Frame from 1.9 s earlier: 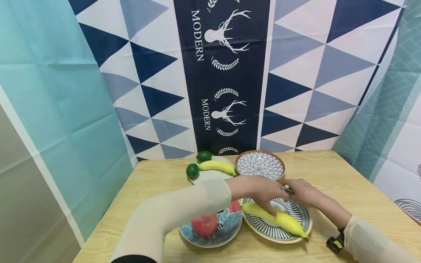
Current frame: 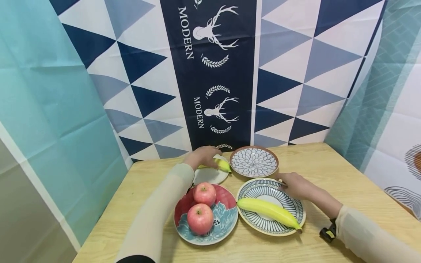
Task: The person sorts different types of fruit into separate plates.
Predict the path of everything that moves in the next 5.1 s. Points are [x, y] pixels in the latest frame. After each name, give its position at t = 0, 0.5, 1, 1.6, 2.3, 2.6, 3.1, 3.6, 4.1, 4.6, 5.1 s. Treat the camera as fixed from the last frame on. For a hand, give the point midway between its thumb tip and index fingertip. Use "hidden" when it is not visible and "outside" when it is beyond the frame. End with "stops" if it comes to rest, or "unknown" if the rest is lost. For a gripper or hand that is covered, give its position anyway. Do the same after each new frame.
yellow banana: [218, 164] [221, 163] [220, 163] [220, 163] [218, 160] [224, 157] [249, 171] [266, 184] [274, 194] [275, 196] [275, 198]
left hand: [227, 161] [230, 166] [228, 165] [229, 166] [226, 161] [233, 160] [258, 173] [276, 189] [284, 199] stops

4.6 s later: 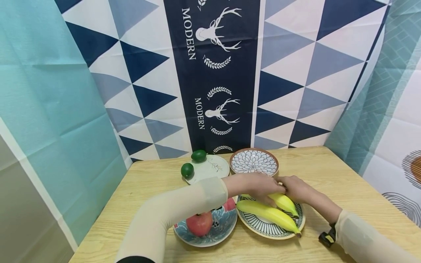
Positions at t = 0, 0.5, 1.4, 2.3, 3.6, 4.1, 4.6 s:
left hand: [284, 203] [286, 203] [284, 197] [265, 181] [258, 177] [243, 160] [219, 151]
right hand: [282, 187] [283, 188] [284, 187] [286, 171] unknown

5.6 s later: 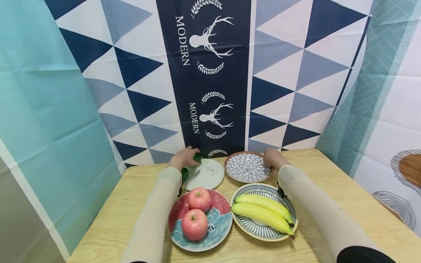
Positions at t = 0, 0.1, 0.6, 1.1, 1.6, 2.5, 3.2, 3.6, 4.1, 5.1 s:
green lime: [197, 157] [197, 157] [198, 159] [197, 160] [201, 158] [220, 148] [241, 153] [246, 156] [247, 159] [247, 162]
left hand: [207, 158] [207, 158] [208, 161] [206, 162] [210, 159] [229, 151] [249, 157] [255, 158] stops

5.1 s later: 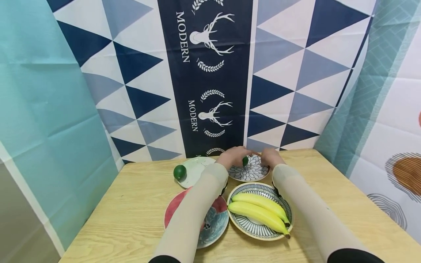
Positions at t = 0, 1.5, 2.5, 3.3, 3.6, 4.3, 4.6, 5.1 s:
green lime: [180, 172] [180, 172] [180, 172] [179, 175] [179, 175] [188, 169] [196, 166] [216, 163]
left hand: [255, 161] [223, 156] [203, 168] [196, 176] [195, 176] [205, 170] [213, 167] [233, 164]

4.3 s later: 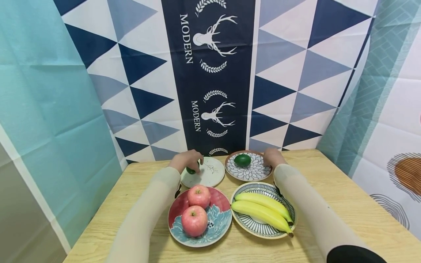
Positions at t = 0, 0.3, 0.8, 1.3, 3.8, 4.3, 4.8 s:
green lime: [191, 169] [199, 165] [219, 162] [231, 163] [243, 169] stops
left hand: [208, 169] [216, 166] [236, 164] [248, 165] [246, 165] [228, 160] [213, 156]
right hand: [273, 163] [273, 163] [273, 164] [272, 164] [273, 163] [269, 159] [262, 147]

